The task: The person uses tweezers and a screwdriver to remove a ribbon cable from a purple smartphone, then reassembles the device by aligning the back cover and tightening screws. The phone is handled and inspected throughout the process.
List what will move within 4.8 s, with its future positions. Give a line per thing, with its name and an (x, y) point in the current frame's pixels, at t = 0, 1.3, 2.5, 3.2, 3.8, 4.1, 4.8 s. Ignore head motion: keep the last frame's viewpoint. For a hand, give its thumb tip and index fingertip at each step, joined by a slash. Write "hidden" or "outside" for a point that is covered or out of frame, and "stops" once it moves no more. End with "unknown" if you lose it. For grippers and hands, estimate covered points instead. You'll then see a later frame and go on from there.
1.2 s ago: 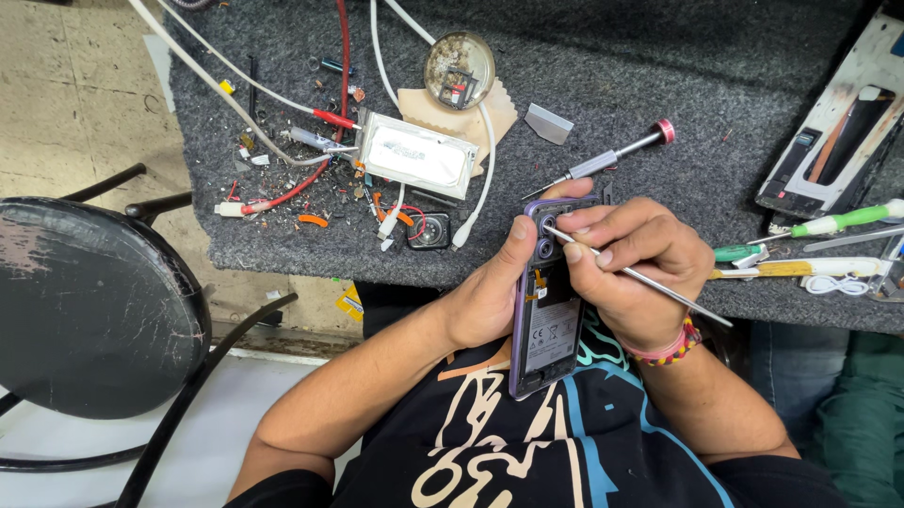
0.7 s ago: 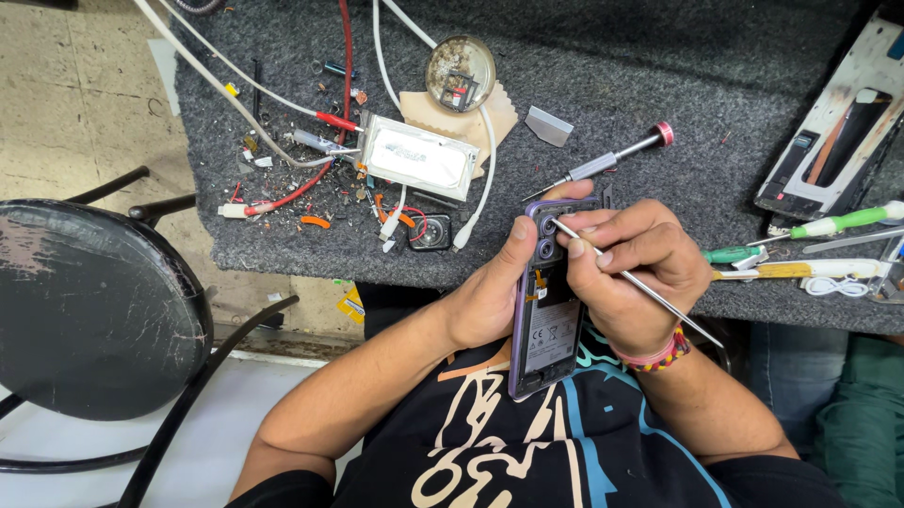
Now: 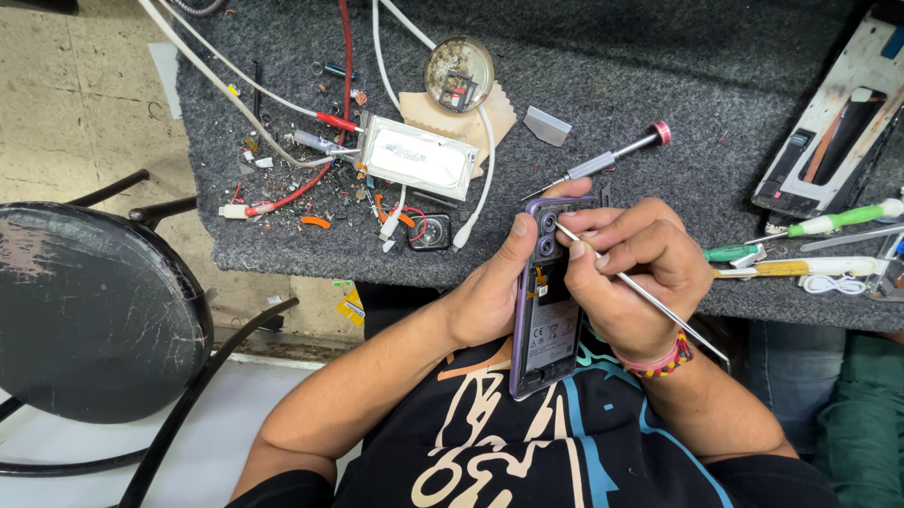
metal tweezers: (640, 291) (649, 261) (647, 269) (833, 385) (634, 325) (626, 327) (639, 323)
right hand: (575, 242)/(605, 265) (578, 242)/(616, 247) (585, 255)/(623, 262) (780, 433)/(785, 428) (570, 281)/(602, 294) (561, 278)/(596, 292) (572, 282)/(610, 293)

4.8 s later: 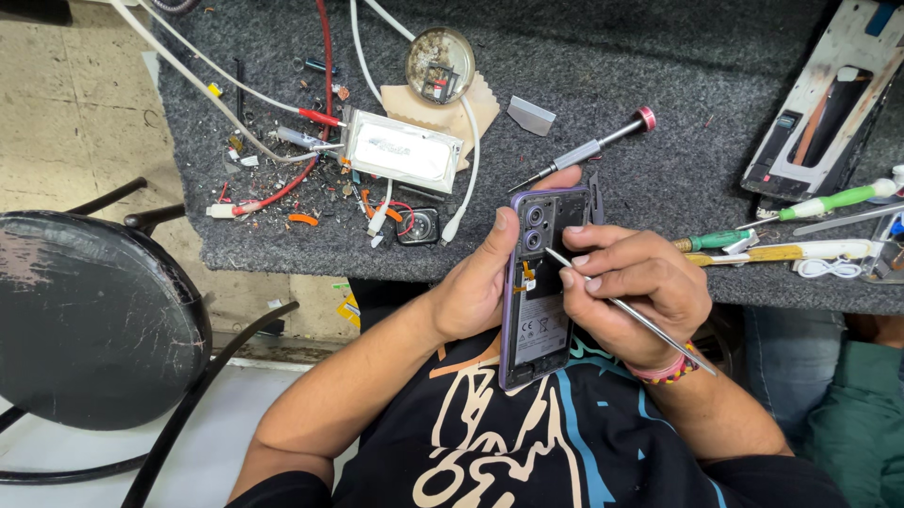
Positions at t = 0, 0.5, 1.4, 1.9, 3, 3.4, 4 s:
metal tweezers: (630, 312) (621, 309) (628, 243) (625, 239) (631, 234) (634, 233) (647, 224)
left hand: (497, 205)/(572, 180) (497, 207)/(575, 183) (512, 220)/(581, 181) (514, 227)/(583, 186) stops
right hand: (561, 273)/(600, 283) (558, 275)/(595, 285) (552, 257)/(591, 225) (554, 267)/(597, 233) (558, 261)/(598, 232) (559, 256)/(600, 231) (568, 234)/(607, 229)

